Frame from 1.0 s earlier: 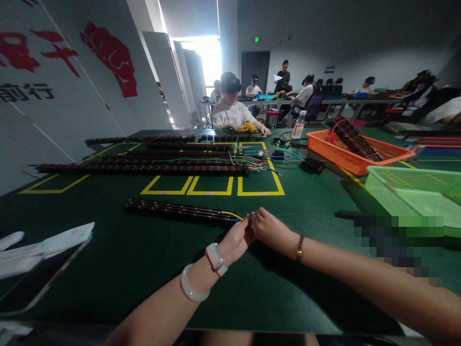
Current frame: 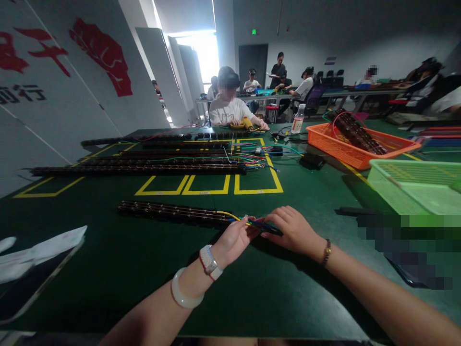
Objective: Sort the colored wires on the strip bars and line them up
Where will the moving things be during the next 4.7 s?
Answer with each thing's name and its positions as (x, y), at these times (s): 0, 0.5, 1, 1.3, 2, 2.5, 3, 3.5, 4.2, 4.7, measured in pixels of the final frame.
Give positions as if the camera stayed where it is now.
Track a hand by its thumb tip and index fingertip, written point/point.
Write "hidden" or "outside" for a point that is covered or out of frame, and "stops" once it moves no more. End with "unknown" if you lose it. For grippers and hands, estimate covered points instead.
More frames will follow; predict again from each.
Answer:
right hand: (264, 235)/(266, 225) (262, 229)/(262, 229) (262, 228)/(263, 232) (260, 231)/(262, 230) (269, 227)/(262, 223) (268, 240)/(259, 235) (265, 237)/(255, 233) (265, 222)/(263, 223) (261, 202)/(260, 202) (257, 199)/(257, 199)

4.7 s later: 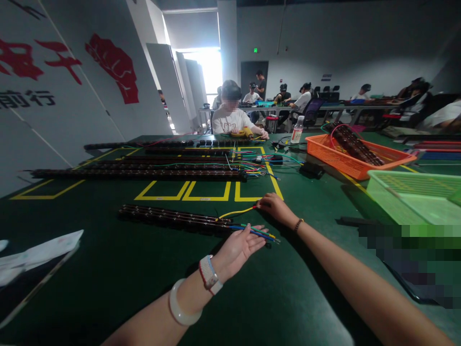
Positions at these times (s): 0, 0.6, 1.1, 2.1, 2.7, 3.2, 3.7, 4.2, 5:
left hand: (252, 223)/(262, 227) (252, 222)/(262, 224) (253, 223)/(262, 225) (251, 223)/(262, 233) (250, 222)/(262, 232) (249, 221)/(262, 231) (250, 221)/(261, 230) (259, 230)/(266, 241) (258, 230)/(265, 239)
right hand: (258, 206)/(258, 207) (265, 211)/(264, 207) (272, 239)/(283, 239) (267, 217)/(275, 221) (266, 218)/(276, 221) (268, 221)/(276, 222) (270, 245)/(257, 240) (267, 236)/(259, 230) (269, 221)/(262, 219)

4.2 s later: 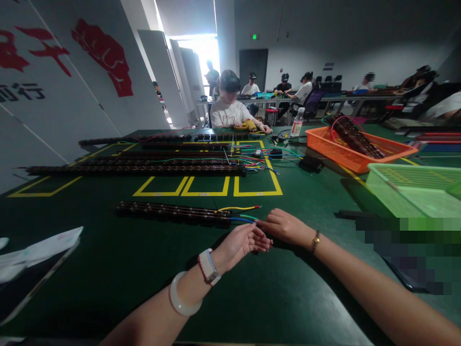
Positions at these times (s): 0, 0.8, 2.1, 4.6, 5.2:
short bundle of strip bars with colored wires: (177, 212) (178, 214) (171, 216) (196, 178) (187, 168)
right hand: (265, 230)/(258, 224) (267, 216)/(260, 214) (248, 225)/(250, 226) (252, 186)/(252, 188) (248, 164)/(248, 163)

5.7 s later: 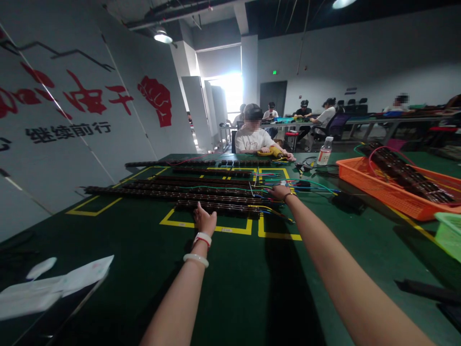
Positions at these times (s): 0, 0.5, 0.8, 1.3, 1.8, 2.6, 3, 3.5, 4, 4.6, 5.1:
long bundle of strip bars with white tie and colored wires: (207, 184) (206, 184) (202, 176) (192, 187) (193, 200) (181, 215) (176, 230) (173, 222) (173, 238) (169, 247) (174, 247)
left hand: (214, 212)/(198, 203) (214, 212)/(200, 203) (214, 212)/(200, 203) (211, 201)/(201, 196) unknown
right hand: (268, 190)/(274, 192) (267, 187)/(275, 190) (266, 169)/(275, 171) (254, 190)/(266, 189) (249, 229)/(260, 230) (295, 280)/(294, 285) (269, 293)/(274, 303) (246, 288)/(249, 296) (278, 296)/(280, 302) (283, 300)/(283, 287) (286, 306)/(290, 305)

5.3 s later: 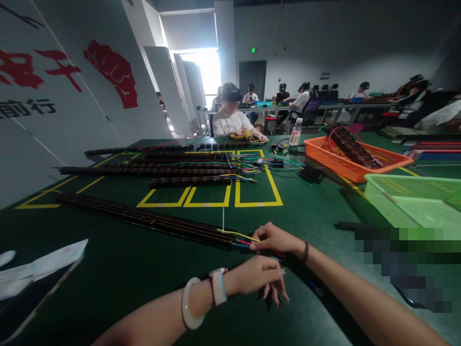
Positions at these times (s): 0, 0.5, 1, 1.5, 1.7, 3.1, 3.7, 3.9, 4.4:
left hand: (292, 272)/(283, 285) (287, 270)/(281, 284) (281, 262)/(279, 267) (279, 260)/(283, 270) (276, 257)/(286, 271) (255, 236)/(264, 236) (254, 233)/(267, 232) (252, 233)/(265, 231) (253, 231)/(270, 235)
right hand: (251, 249)/(257, 252) (250, 249)/(256, 252) (253, 241)/(256, 244) (253, 248)/(257, 251) (254, 247)/(257, 250) (260, 242)/(270, 249) (260, 248)/(261, 257) (260, 246)/(265, 255) (260, 255)/(264, 257)

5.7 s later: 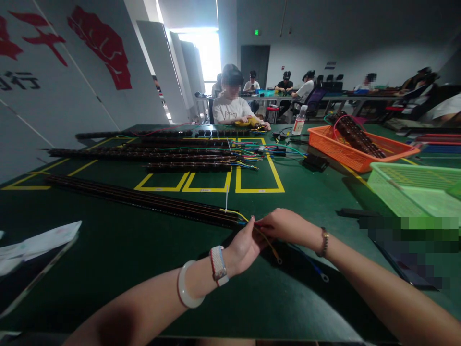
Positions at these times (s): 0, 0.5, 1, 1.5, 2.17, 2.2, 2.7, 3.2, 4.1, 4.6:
left hand: (255, 216)/(269, 221) (260, 222)/(267, 223) (264, 221)/(274, 222) (261, 220)/(272, 225) (263, 223)/(270, 227) (264, 224)/(270, 228) (263, 223)/(268, 230) (262, 220)/(271, 233) (256, 218)/(262, 225) (257, 219)/(261, 225)
right hand: (262, 229)/(264, 233) (265, 227)/(269, 231) (263, 239)/(267, 244) (263, 237)/(264, 242) (281, 235)/(284, 231) (283, 241)/(285, 236) (287, 265)/(273, 260) (295, 251)/(276, 242) (272, 203)/(268, 201) (271, 207)/(271, 208)

